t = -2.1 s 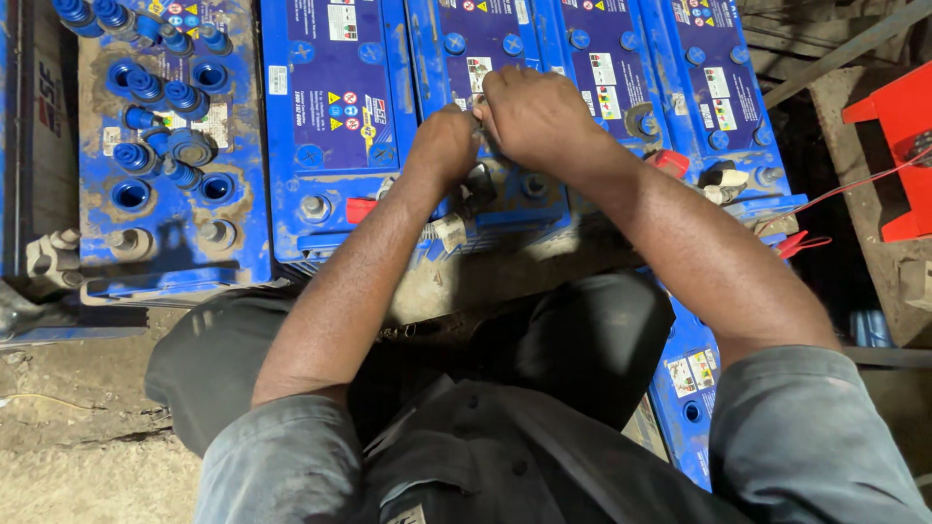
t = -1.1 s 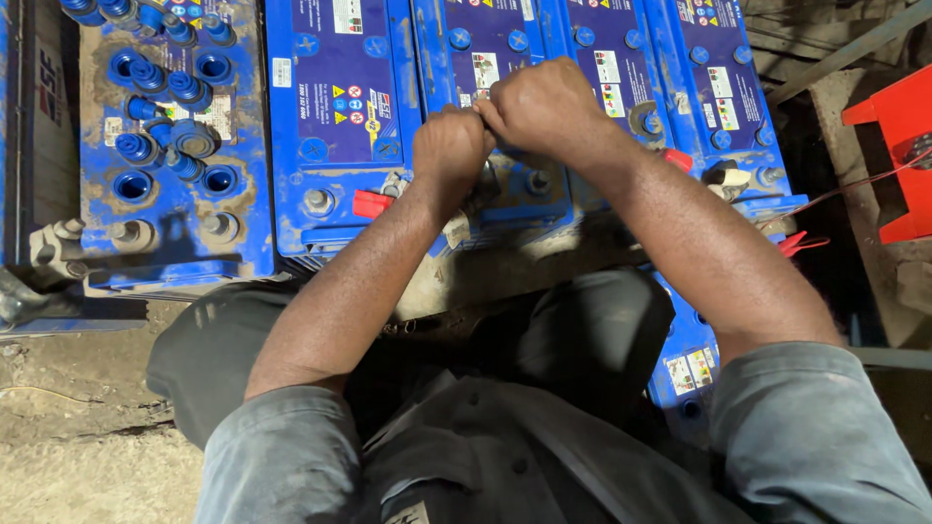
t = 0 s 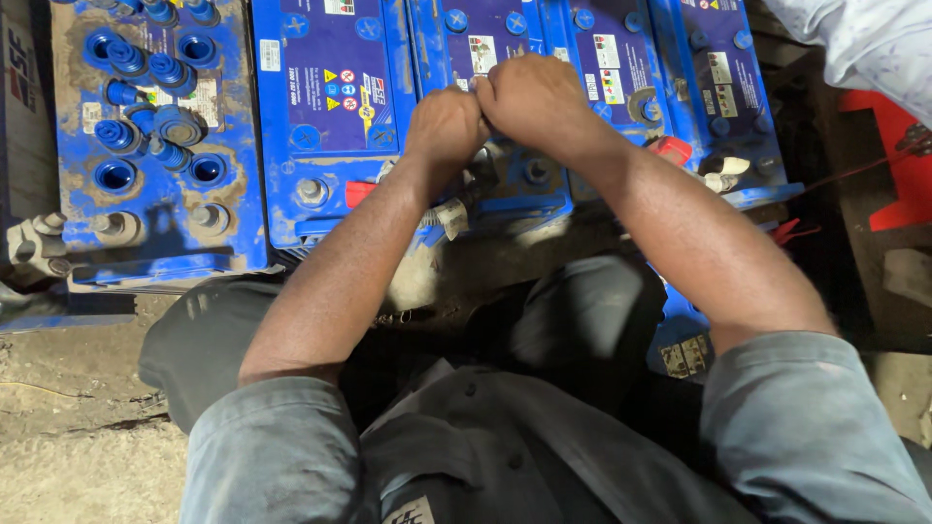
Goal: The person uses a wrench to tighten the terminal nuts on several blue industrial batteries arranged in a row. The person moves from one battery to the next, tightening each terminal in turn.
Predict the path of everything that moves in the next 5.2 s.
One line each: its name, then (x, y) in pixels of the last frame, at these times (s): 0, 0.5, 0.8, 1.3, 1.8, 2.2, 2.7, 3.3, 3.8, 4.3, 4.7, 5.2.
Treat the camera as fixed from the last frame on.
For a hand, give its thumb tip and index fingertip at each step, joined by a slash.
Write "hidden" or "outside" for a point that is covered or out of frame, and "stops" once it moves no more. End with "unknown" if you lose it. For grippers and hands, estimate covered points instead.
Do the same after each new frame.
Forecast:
small flat metal wrench: (479, 99) (507, 92) (551, 82) (555, 83) (556, 81) (557, 82) (558, 87) (551, 82) (553, 84) stops
left hand: (482, 115)/(469, 118) (509, 116)/(496, 97) (548, 98)/(546, 99) (555, 97)/(550, 97) (555, 96)/(555, 85) (556, 103)/(555, 87) (554, 101)/(549, 96) (551, 106)/(546, 101) (551, 102)/(545, 95) (554, 96)/(543, 95) (549, 104)/(546, 98) (551, 111)/(544, 103)
right hand: (478, 80)/(501, 95) (502, 91)/(518, 83) (564, 82)/(561, 72) (565, 77)/(563, 73) (569, 78)/(564, 69) (576, 75)/(568, 71) (569, 70)/(575, 70) (550, 65)/(577, 71) (551, 57)/(581, 70) (551, 65)/(577, 75) (554, 69)/(580, 72) (559, 72)/(585, 81)

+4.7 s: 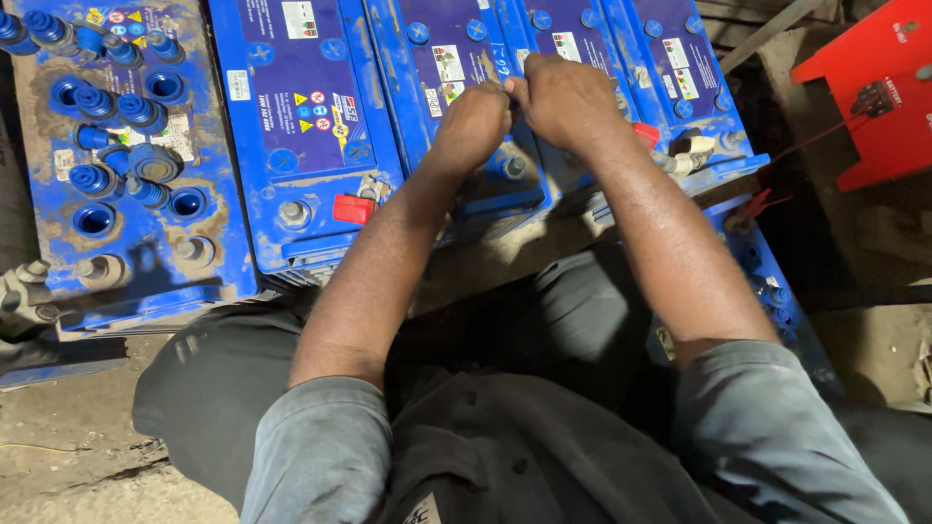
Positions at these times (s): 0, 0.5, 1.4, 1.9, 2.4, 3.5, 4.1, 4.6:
small flat metal wrench: (511, 98) (511, 100) (508, 100) (505, 101) (505, 103) outside outside outside
left hand: (507, 113)/(503, 108) (510, 120)/(502, 113) (510, 117)/(500, 106) (502, 114)/(502, 115) (511, 122)/(501, 117) (464, 131)/(454, 104) outside (487, 2)/(483, 7)
right hand: (507, 81)/(532, 81) (512, 82)/(539, 89) (505, 96)/(524, 80) (503, 76)/(534, 94) (507, 88)/(527, 94) outside outside outside

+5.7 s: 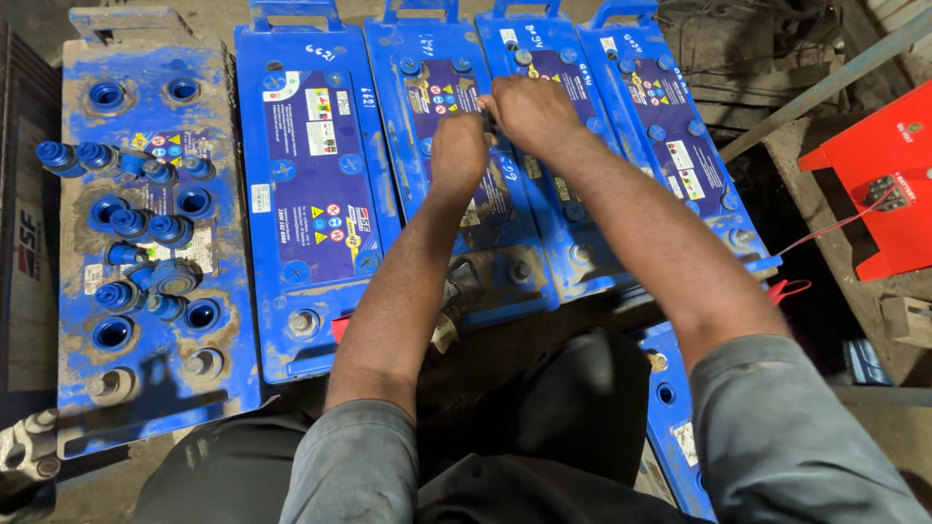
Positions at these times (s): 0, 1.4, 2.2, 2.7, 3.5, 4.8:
small flat metal wrench: (488, 124) (489, 115) hidden hidden (470, 138) (483, 144)
right hand: (481, 101)/(507, 102) (477, 103)/(496, 99) (481, 123)/(500, 118) (478, 120)/(491, 120) (500, 214)/(496, 195) (428, 331)/(444, 312)

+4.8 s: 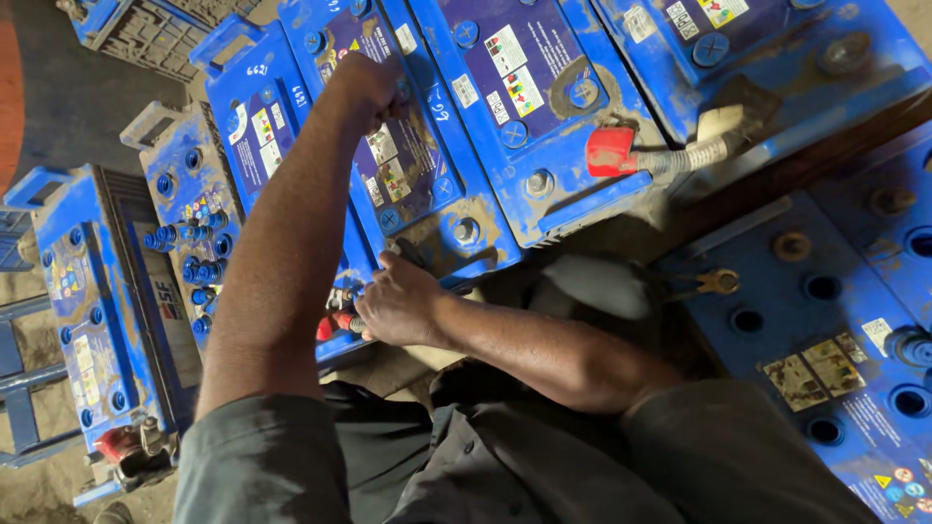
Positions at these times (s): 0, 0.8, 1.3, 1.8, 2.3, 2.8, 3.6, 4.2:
left hand: (395, 62)/(396, 98) (387, 98)/(386, 81) (386, 83)/(383, 93) (400, 99)/(389, 72) (383, 91)/(376, 90) (308, 118)/(283, 115) (336, 116)/(323, 115) (332, 114)/(323, 101)
right hand: (369, 341)/(391, 314) (370, 324)/(394, 310) (372, 345)/(398, 314) (375, 332)/(393, 308) (372, 351)/(395, 318) (366, 365)/(385, 325) (362, 363)/(380, 325) (362, 365)/(386, 332)

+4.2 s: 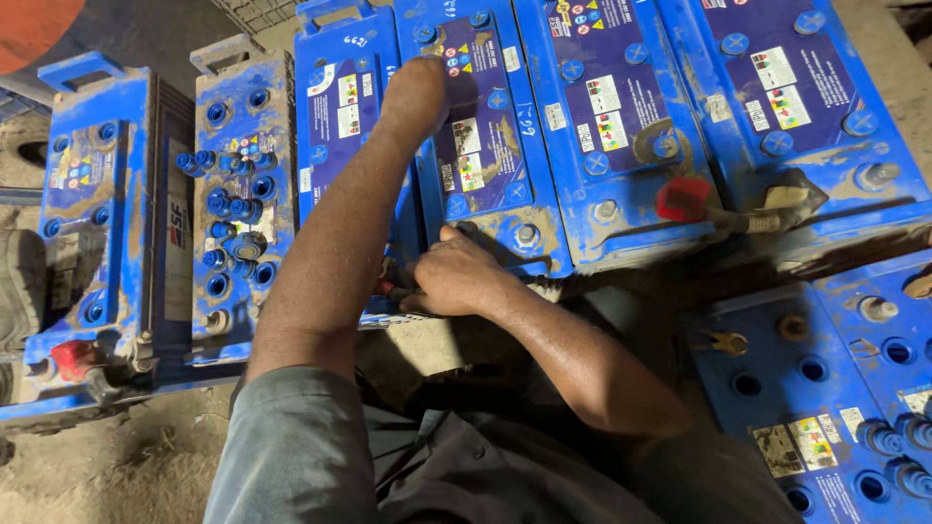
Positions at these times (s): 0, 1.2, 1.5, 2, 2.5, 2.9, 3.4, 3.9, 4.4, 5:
left hand: (438, 83)/(433, 69) (439, 96)/(430, 74) (427, 87)/(419, 81) (440, 87)/(438, 71) (441, 90)/(423, 104) (442, 88)/(448, 76) (426, 111)/(415, 116) (419, 109)/(422, 104) (435, 106)/(420, 110) (437, 104)/(430, 104)

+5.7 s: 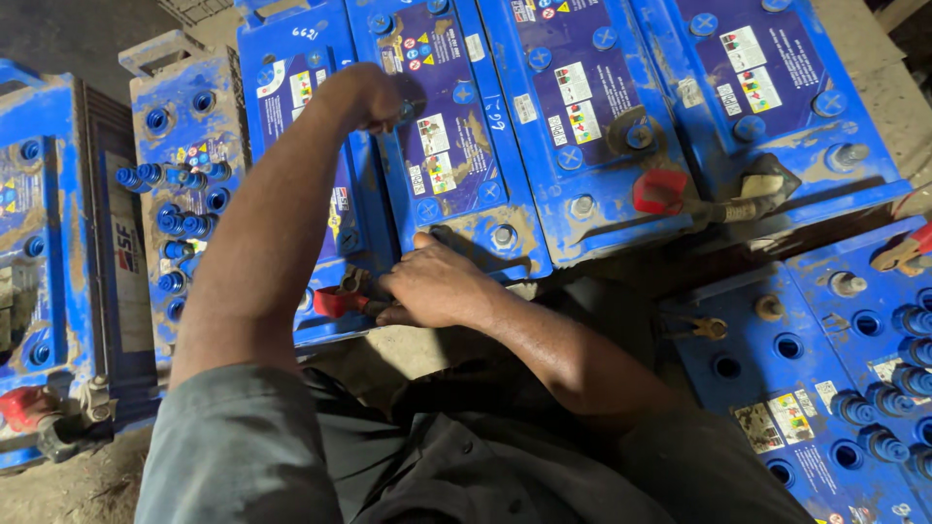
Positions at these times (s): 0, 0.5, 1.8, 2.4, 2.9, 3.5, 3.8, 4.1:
small flat metal wrench: (406, 105) hidden (426, 95) (416, 96) (408, 90) (401, 89) hidden hidden
left hand: (387, 127)/(378, 128) (395, 110)/(384, 114) (364, 95)/(367, 76) (411, 99)/(414, 92) (408, 99)/(406, 97) (416, 102)/(406, 96) (416, 95)/(411, 94) (413, 93)/(410, 88)
right hand: (383, 328)/(406, 297) (384, 329)/(404, 298) (444, 78)/(439, 73) (409, 89)/(412, 81) (391, 79)/(410, 62) (383, 77)/(417, 65) (383, 73)/(415, 64) (392, 72)/(415, 67)

